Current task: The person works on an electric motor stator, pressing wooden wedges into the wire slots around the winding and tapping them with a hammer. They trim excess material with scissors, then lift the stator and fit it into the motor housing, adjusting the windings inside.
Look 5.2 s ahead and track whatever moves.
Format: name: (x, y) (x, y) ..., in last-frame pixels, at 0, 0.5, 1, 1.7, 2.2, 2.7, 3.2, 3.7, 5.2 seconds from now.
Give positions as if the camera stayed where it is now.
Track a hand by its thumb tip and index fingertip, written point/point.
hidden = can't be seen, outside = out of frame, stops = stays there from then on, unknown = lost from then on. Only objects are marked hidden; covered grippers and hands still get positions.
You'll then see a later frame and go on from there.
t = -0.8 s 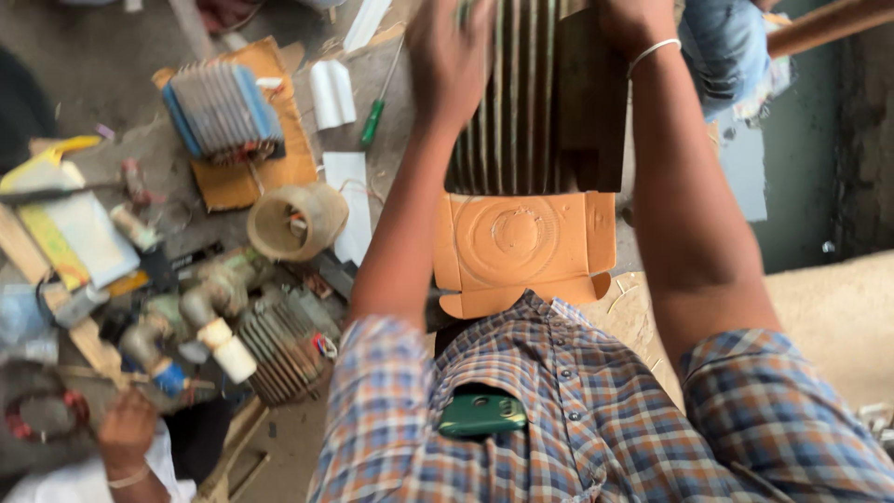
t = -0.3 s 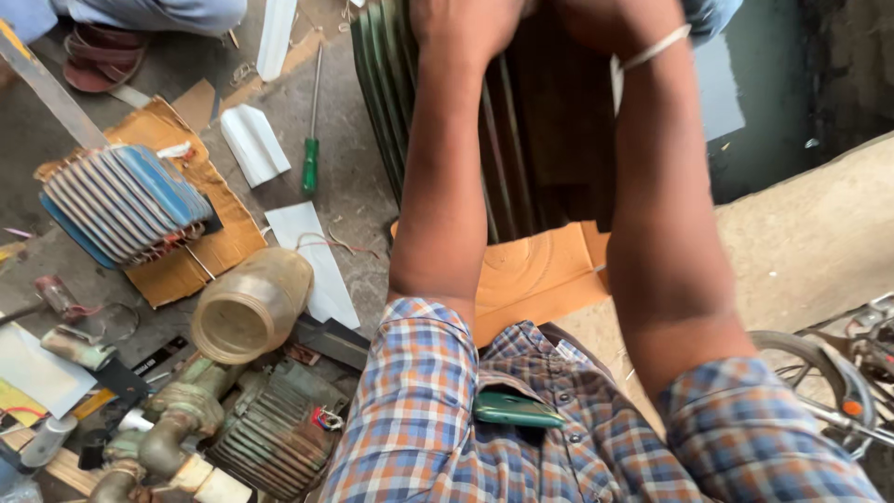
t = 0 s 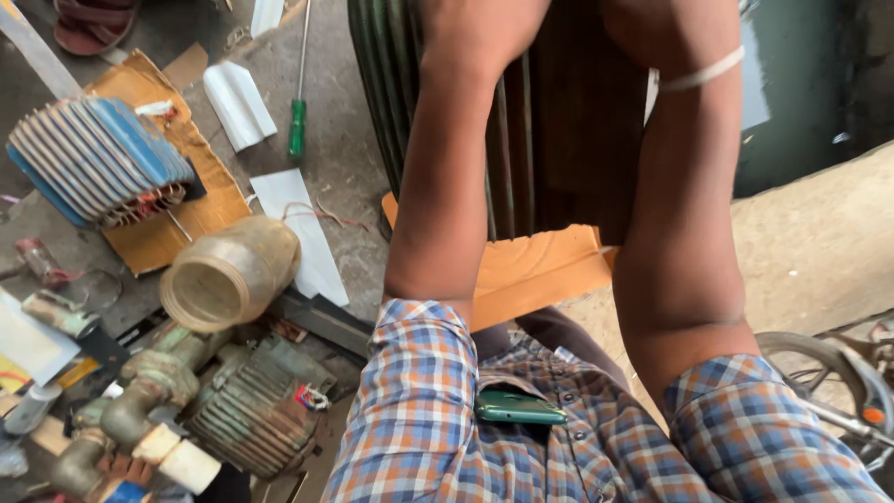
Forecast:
finned motor housing with red stator windings: (508, 109) (520, 160) (534, 257) (542, 295) (545, 272) (537, 241) (534, 253) (534, 236) (539, 279)

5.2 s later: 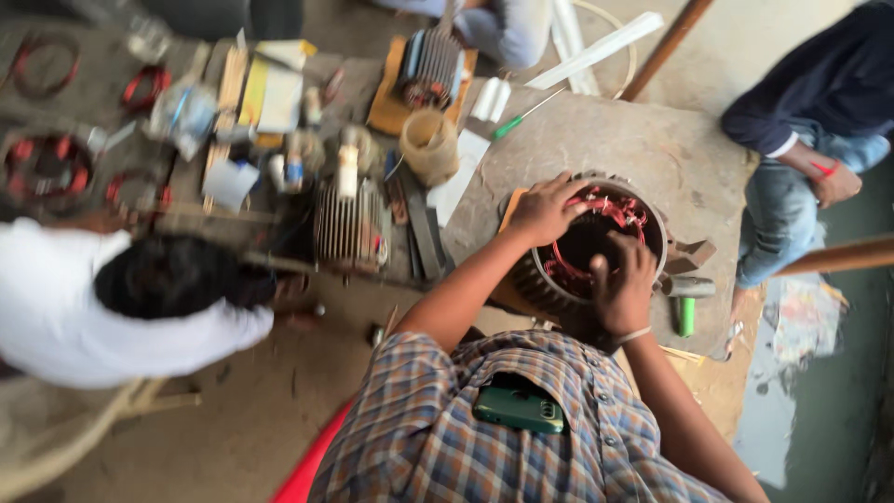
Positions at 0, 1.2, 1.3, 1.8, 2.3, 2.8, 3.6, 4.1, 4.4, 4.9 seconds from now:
green-handled screwdriver: (524, 115) (540, 111) (566, 119) (707, 303) (630, 276) (618, 235) (762, 320) (625, 229) (615, 244) (642, 253)
left hand: (587, 202)/(592, 174) (543, 125)/(540, 126) (563, 135)/(564, 139) (611, 291)/(611, 281) (586, 216)/(588, 173) (586, 215)/(584, 175) (584, 220)/(581, 191) (589, 226)/(589, 196) (589, 226)/(590, 192) (585, 223)/(580, 188)
right hand: (593, 259)/(611, 235) (579, 277)/(611, 258) (580, 274)/(615, 253) (681, 297)/(685, 294) (636, 297)/(626, 291) (624, 247)/(610, 259) (758, 321)/(755, 289) (638, 257)/(642, 250) (624, 257)/(618, 276) (893, 250)/outside

